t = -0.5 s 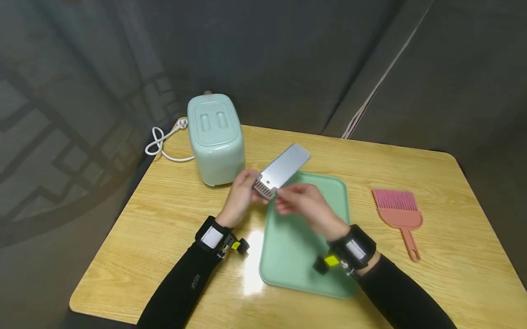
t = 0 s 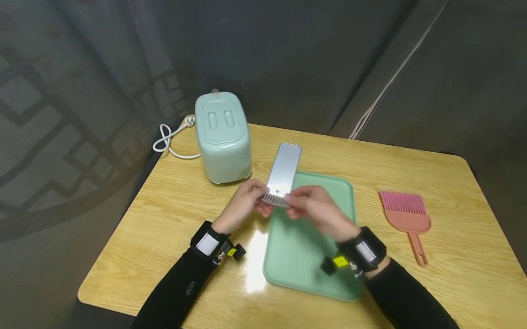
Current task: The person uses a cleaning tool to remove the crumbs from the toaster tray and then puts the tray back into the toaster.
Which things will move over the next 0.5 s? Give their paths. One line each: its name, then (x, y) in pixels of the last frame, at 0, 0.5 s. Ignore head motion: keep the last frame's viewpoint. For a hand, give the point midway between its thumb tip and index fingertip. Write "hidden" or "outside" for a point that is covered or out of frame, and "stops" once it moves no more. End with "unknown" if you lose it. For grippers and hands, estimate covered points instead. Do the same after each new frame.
silver toaster crumb tray: (282, 174) (277, 187)
left hand: (271, 191) (270, 215)
right hand: (288, 200) (291, 215)

